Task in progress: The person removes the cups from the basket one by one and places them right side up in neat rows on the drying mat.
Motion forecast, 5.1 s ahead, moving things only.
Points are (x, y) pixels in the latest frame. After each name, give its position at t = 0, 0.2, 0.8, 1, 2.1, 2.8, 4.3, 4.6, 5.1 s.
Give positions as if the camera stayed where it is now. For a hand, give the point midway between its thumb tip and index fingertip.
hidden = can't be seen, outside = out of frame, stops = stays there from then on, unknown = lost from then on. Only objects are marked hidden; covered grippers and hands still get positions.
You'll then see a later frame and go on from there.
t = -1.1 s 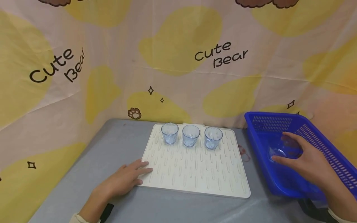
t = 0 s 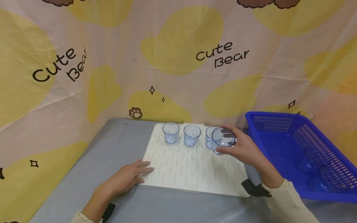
clear blue cup: (223, 141) (216, 141) (194, 147) (189, 149) (171, 152) stops
right hand: (218, 138) (211, 139) (188, 145) (182, 146) (166, 150) (179, 146) (291, 153) (312, 158) (316, 163)

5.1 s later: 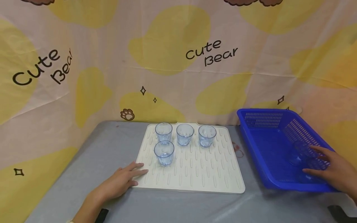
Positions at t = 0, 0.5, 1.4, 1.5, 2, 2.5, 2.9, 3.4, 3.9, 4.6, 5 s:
clear blue cup: (314, 167) (295, 168) (286, 167) (286, 165) (289, 160) (282, 152) (279, 147) (258, 144) (229, 146) (202, 150) (194, 151)
right hand: (306, 157) (290, 156) (282, 163) (282, 162) (282, 155) (274, 149) (270, 143) (251, 141) (223, 144) (196, 149) (188, 150)

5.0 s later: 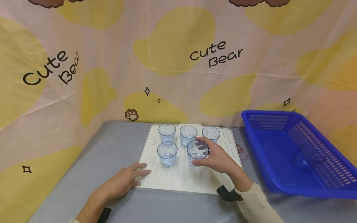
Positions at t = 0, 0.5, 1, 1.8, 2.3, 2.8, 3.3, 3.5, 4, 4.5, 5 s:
clear blue cup: (197, 152) (194, 153) (191, 155) stops
clear blue cup: (307, 157) (307, 157) (307, 157) (307, 157) (307, 157) (307, 157) (307, 157) (306, 156) (291, 148) (281, 150) (282, 148)
right hand: (191, 151) (187, 152) (184, 153) (208, 150) (248, 145) (284, 132) (300, 143) (302, 146) (284, 144) (276, 147) (277, 146)

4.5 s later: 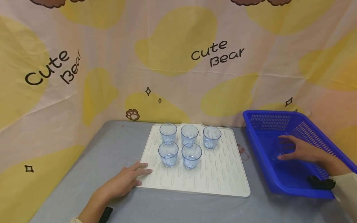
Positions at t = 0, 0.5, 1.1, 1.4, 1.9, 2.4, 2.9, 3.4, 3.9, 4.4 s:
clear blue cup: (283, 150) (284, 149) (287, 141) (285, 139) (277, 137) (261, 141) (241, 147) (226, 153) (215, 157) hidden
right hand: (278, 147) (278, 146) (279, 138) (276, 137) (270, 136) (253, 138) (233, 146) (218, 151) (208, 154) unknown

